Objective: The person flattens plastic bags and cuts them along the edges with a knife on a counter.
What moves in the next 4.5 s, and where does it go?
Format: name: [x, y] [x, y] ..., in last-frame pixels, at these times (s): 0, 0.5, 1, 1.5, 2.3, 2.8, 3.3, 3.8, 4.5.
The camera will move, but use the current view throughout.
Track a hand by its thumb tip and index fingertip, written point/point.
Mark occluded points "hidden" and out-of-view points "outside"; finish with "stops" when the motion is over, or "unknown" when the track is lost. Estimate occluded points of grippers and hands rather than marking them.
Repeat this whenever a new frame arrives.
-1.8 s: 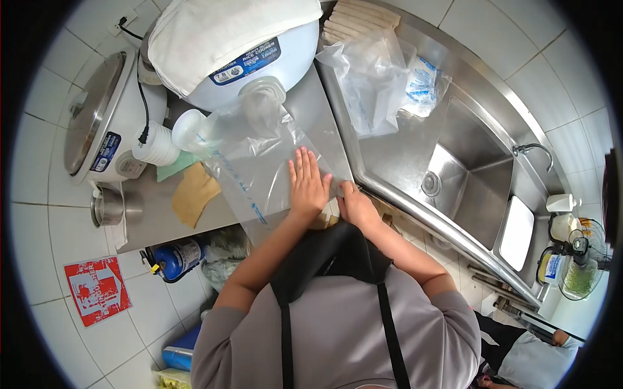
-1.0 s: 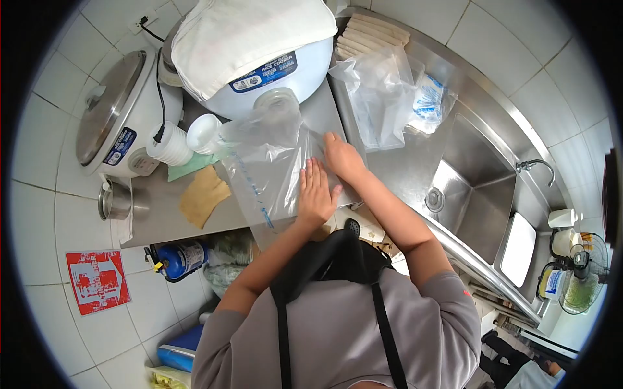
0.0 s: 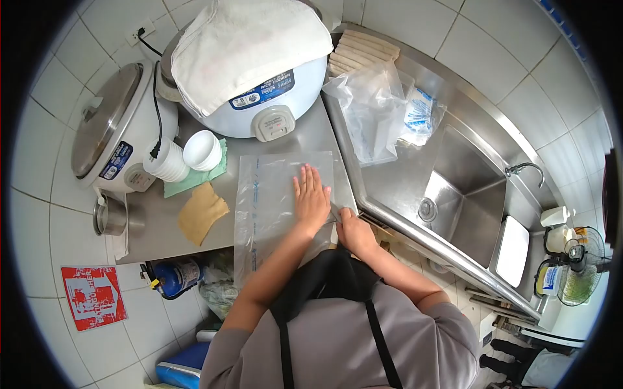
clear plastic bag with blue print: [280, 209] [281, 210] [279, 209] [280, 206] [301, 193] [276, 189] [278, 197] stops
black-handled knife: [337, 212] [337, 197] [342, 168] [341, 173] [367, 172] [352, 205] [358, 196] [354, 193] [364, 196]
left hand: [328, 188]/[313, 169] [329, 189]/[312, 170] [330, 190]/[312, 170] [290, 219]/[275, 200] [245, 225]/[246, 216] [306, 198]/[293, 171] [346, 182]/[328, 163] [347, 182]/[327, 162] [351, 190]/[349, 189]
right hand: [340, 224]/[344, 216] [339, 204]/[344, 200] [350, 174]/[350, 166] [350, 179]/[327, 163] [370, 182]/[363, 162] [355, 217]/[359, 203] [359, 205]/[363, 194] [357, 201]/[363, 190] [368, 205]/[373, 196]

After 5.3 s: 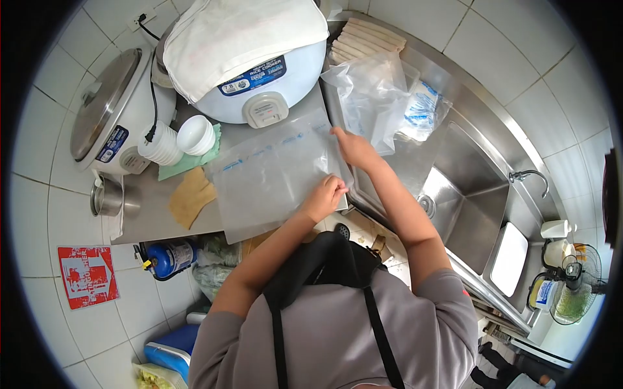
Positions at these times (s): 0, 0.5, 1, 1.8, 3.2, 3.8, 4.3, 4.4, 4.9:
clear plastic bag with blue print: [275, 177] [283, 184] [286, 182] [284, 183] [266, 196] [251, 176] [235, 175] [237, 174] [239, 181]
black-handled knife: [339, 141] [350, 170] [345, 139] [341, 119] [332, 153] [334, 168] [312, 156] [317, 156] [334, 191]
left hand: [346, 192]/[341, 188] [346, 172]/[327, 149] [349, 176]/[328, 150] [239, 209]/[220, 201] [298, 192]/[289, 183] [177, 161]/[174, 161] [311, 199]/[302, 189] [311, 194]/[301, 186] [304, 188]/[302, 187]
right hand: [343, 142]/[336, 133] [357, 179]/[359, 168] [349, 145]/[349, 136] [339, 129]/[342, 120] [326, 165]/[331, 164] [325, 178]/[331, 176] [309, 163]/[316, 160] [313, 165]/[321, 162] [342, 201]/[341, 187]

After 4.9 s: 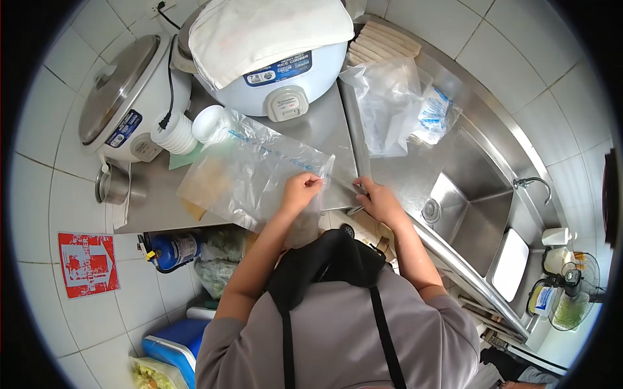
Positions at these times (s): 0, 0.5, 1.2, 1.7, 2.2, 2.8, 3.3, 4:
clear plastic bag with blue print: [256, 173] [269, 175] [282, 178] [284, 175] [289, 174] [283, 174] [279, 174] hidden
black-handled knife: [351, 187] [344, 185] [349, 175] [364, 198] [361, 195] [363, 195] [368, 202] [365, 195]
left hand: [321, 183]/[319, 182] [331, 194]/[328, 189] [343, 176]/[322, 152] [353, 202]/[348, 194] [351, 187]/[324, 160] [357, 195]/[335, 165] [360, 205]/[356, 201] unknown
right hand: [359, 197]/[358, 183] [351, 195]/[352, 183] [354, 180]/[359, 171] [370, 197]/[374, 187] [365, 197]/[369, 189] [370, 195]/[375, 188] [377, 206]/[383, 197] [371, 197]/[376, 192]

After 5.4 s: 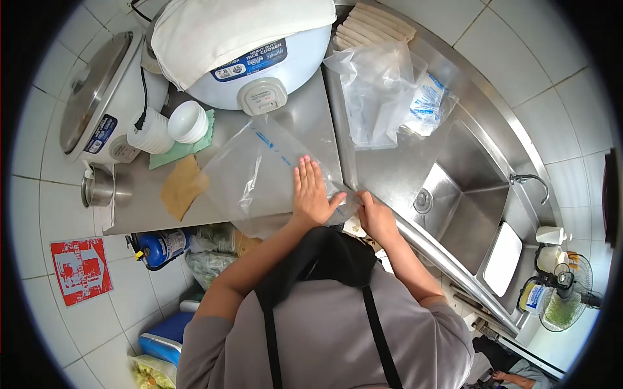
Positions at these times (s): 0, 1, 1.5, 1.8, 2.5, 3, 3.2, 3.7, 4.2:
clear plastic bag with blue print: [270, 177] [268, 180] [271, 179] [272, 180] [273, 179] [276, 174] [278, 173] [287, 157] [368, 81]
black-handled knife: [352, 194] [348, 173] [371, 198] [350, 185] [303, 125] [311, 118] [330, 85] [328, 117] [412, 78]
right hand: [362, 209]/[361, 196] [357, 183]/[361, 171] [380, 205]/[382, 192] [354, 192]/[355, 180] [309, 131]/[311, 126] [316, 118]/[318, 114] [331, 94]/[339, 92] [323, 125]/[325, 125] [410, 62]/[411, 65]

